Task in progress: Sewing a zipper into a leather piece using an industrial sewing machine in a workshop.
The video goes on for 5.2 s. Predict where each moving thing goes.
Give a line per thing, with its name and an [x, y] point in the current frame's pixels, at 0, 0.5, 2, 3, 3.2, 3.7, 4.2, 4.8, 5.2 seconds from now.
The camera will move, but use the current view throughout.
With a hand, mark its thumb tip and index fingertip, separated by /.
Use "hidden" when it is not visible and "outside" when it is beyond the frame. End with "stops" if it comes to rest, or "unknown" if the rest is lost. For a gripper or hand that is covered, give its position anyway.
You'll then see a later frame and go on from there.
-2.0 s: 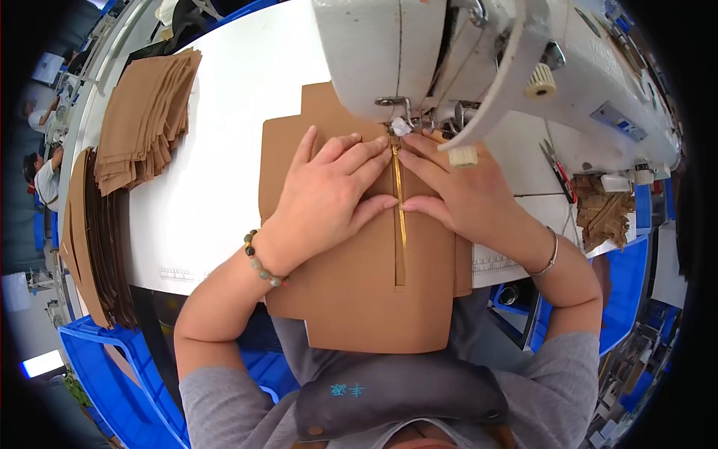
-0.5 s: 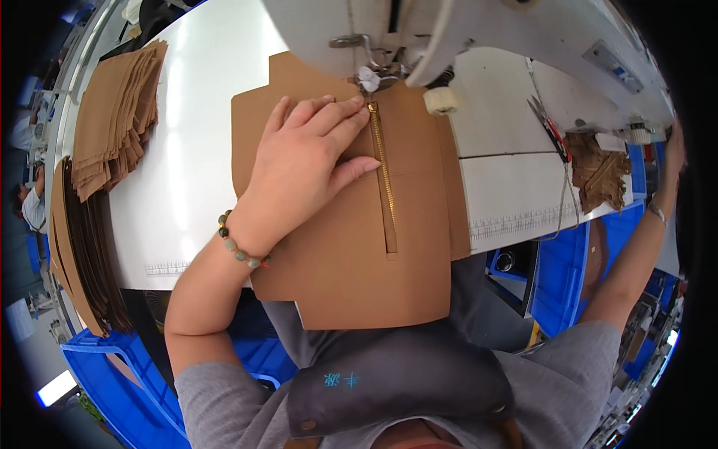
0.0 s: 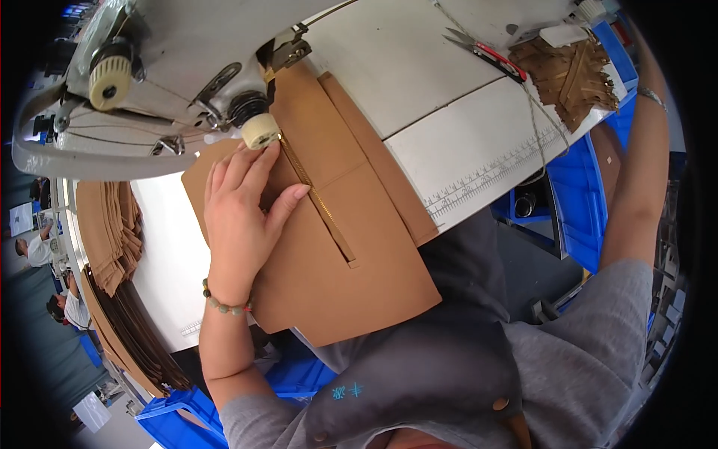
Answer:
brown leather panel with gold zipper: [305, 204] [299, 206] [299, 209] [297, 211] [297, 211] [294, 205] [292, 206] [281, 204] [278, 205]
left hand: [298, 189]/[273, 142] [304, 188]/[275, 141] [309, 181]/[282, 137] [318, 194]/[281, 146] [320, 195]/[281, 143] [315, 184]/[278, 137] [380, 292]/[326, 219] [286, 296]/[306, 278] [296, 311]/[306, 284]

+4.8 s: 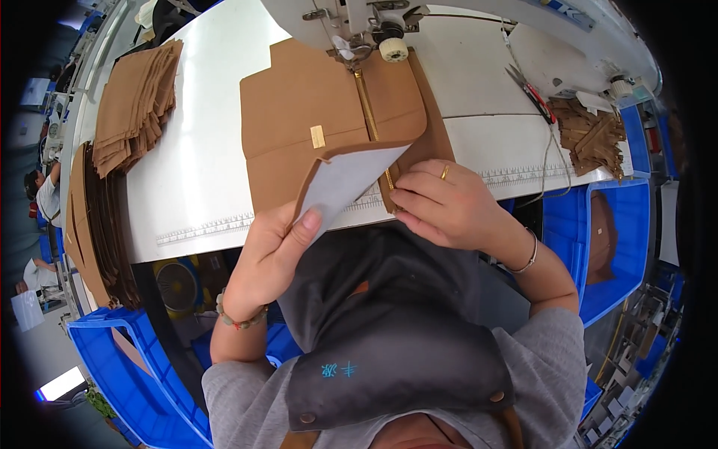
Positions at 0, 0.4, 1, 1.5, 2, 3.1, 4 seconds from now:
left hand: [314, 212]/[330, 209] [320, 227]/[335, 209] [363, 257]/[378, 208] [366, 259]/[383, 207] [366, 258]/[381, 209] [368, 184]/[359, 119] [368, 195]/[362, 120]
right hand: [407, 214]/[403, 199] [399, 212]/[395, 204] [418, 237]/[398, 211] [409, 235]/[397, 217] [415, 236]/[402, 221] [391, 227]/[403, 215] [391, 178]/[376, 111]

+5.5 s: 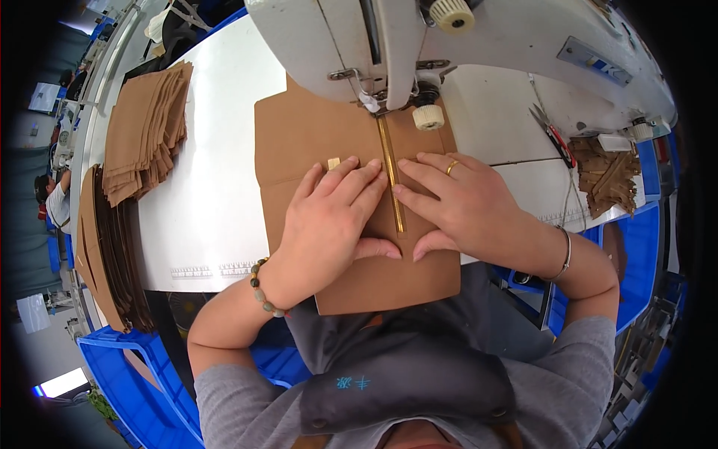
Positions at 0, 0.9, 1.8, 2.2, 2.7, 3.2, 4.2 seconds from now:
brown leather panel with gold zipper: [357, 175] [352, 134] [342, 112] [343, 109] [340, 103] stops
left hand: [388, 252]/[381, 175] [383, 208]/[378, 164] [383, 177]/[374, 130] [384, 182]/[374, 132] [385, 175]/[376, 128] [385, 182]/[377, 132] unknown
right hand: [422, 250]/[405, 188] [412, 211]/[400, 171] [400, 178]/[396, 138] [402, 176]/[396, 138] [410, 159]/[399, 133] [400, 167]/[397, 135] [398, 159]/[396, 130]

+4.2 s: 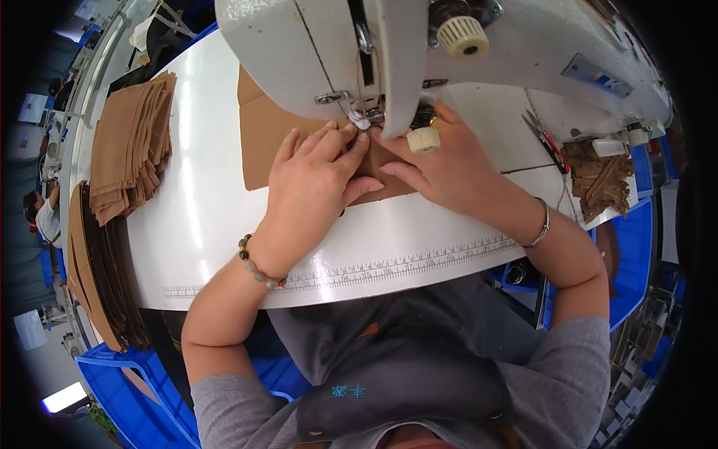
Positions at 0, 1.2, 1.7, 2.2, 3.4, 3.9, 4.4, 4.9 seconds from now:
brown leather panel with gold zipper: [332, 114] [430, 119] [431, 120] [439, 117] [453, 136] [463, 133] [419, 128] [414, 127]
right hand: [388, 171]/[386, 141] [519, 210]/[528, 150] [661, 127]/[655, 117] [660, 120]/[656, 112] [437, 229]/[422, 204] [469, 144]/[459, 132] [583, 147]/[583, 134] [402, 177]/[388, 152]

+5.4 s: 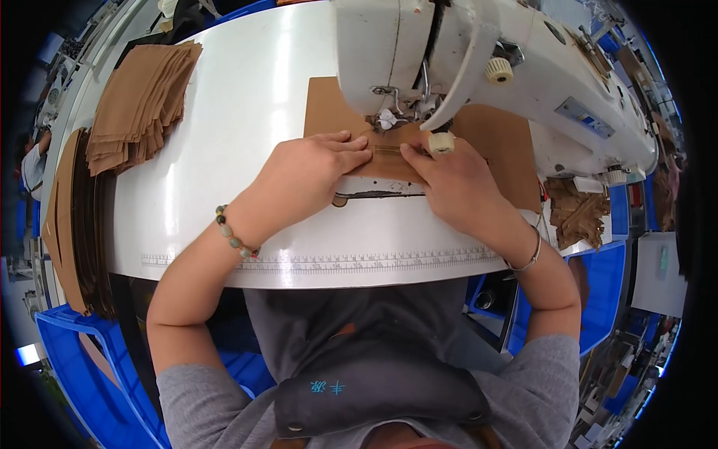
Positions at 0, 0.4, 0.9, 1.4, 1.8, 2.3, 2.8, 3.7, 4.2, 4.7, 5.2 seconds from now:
brown leather panel with gold zipper: [417, 132] [420, 128] [413, 133] [405, 132] [403, 130] [403, 129] [416, 127] [432, 139] stops
left hand: [335, 170]/[364, 150] [342, 173]/[372, 144] [347, 169]/[373, 140] [355, 169]/[375, 138] [363, 168]/[375, 139] [364, 170]/[374, 140] [353, 169]/[374, 139] [365, 179]/[366, 153] [366, 179]/[369, 151] [366, 173]/[367, 147] [364, 170]/[366, 143]
right hand: [423, 178]/[408, 154] [413, 197]/[417, 148] unknown

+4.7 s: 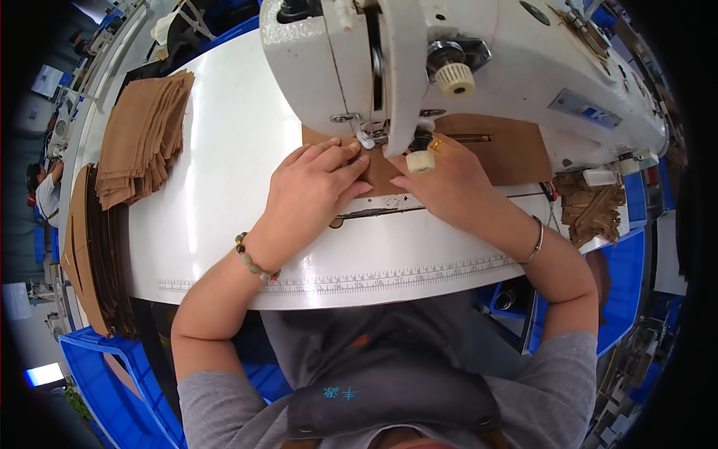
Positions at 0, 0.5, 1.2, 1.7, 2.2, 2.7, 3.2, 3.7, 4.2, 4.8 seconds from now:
brown leather panel with gold zipper: [424, 146] [424, 144] [433, 152] [412, 229] [414, 231] [415, 234] [413, 234] [412, 234] [415, 232] [413, 228]
left hand: [363, 189]/[362, 162] [361, 186]/[361, 158] [348, 174]/[349, 152] [348, 192]/[346, 158] [361, 211]/[357, 163] [364, 220]/[363, 169] [367, 223]/[363, 169] [366, 224]/[360, 165] [372, 229]/[366, 171] [370, 223]/[365, 165]
right hand: [395, 187]/[403, 167] [397, 187]/[400, 162] [396, 194]/[405, 181] [384, 218]/[381, 178] [383, 222]/[380, 165] [381, 221]/[384, 175] [385, 221]/[385, 160] [387, 223]/[395, 166] [391, 225]/[400, 173] [393, 226]/[389, 162]

